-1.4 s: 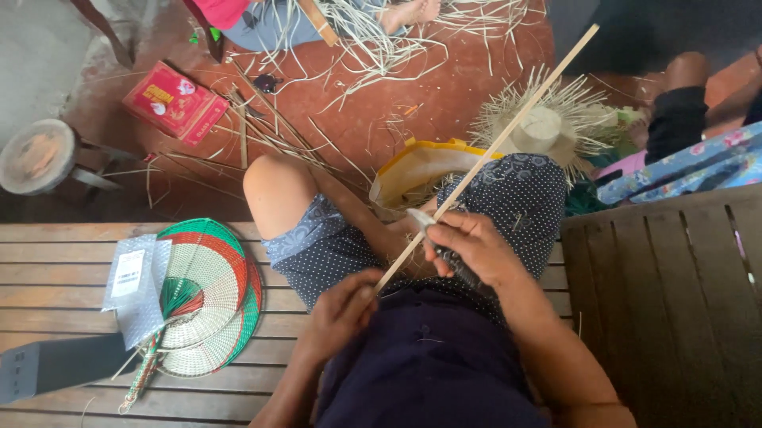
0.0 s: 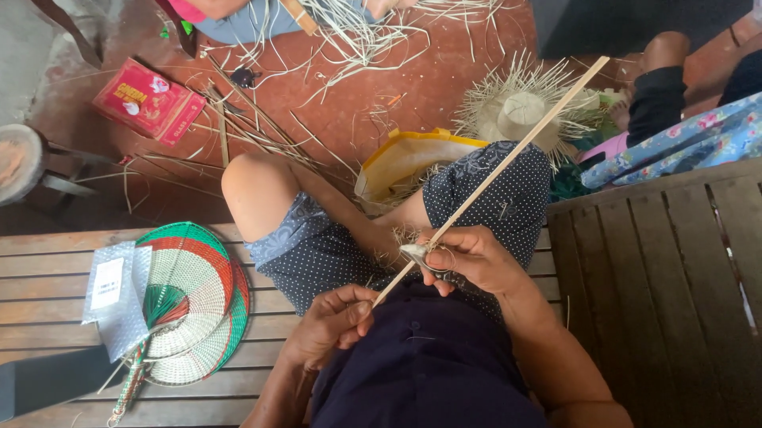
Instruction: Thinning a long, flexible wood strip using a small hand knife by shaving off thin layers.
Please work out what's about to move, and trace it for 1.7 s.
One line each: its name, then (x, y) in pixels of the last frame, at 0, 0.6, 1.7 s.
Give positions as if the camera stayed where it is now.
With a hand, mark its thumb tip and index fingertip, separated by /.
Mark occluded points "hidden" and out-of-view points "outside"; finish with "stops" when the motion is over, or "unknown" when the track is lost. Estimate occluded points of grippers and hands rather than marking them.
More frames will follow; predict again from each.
right hand: (432, 260)/(416, 247) (428, 255)/(409, 238) (420, 267)/(401, 252)

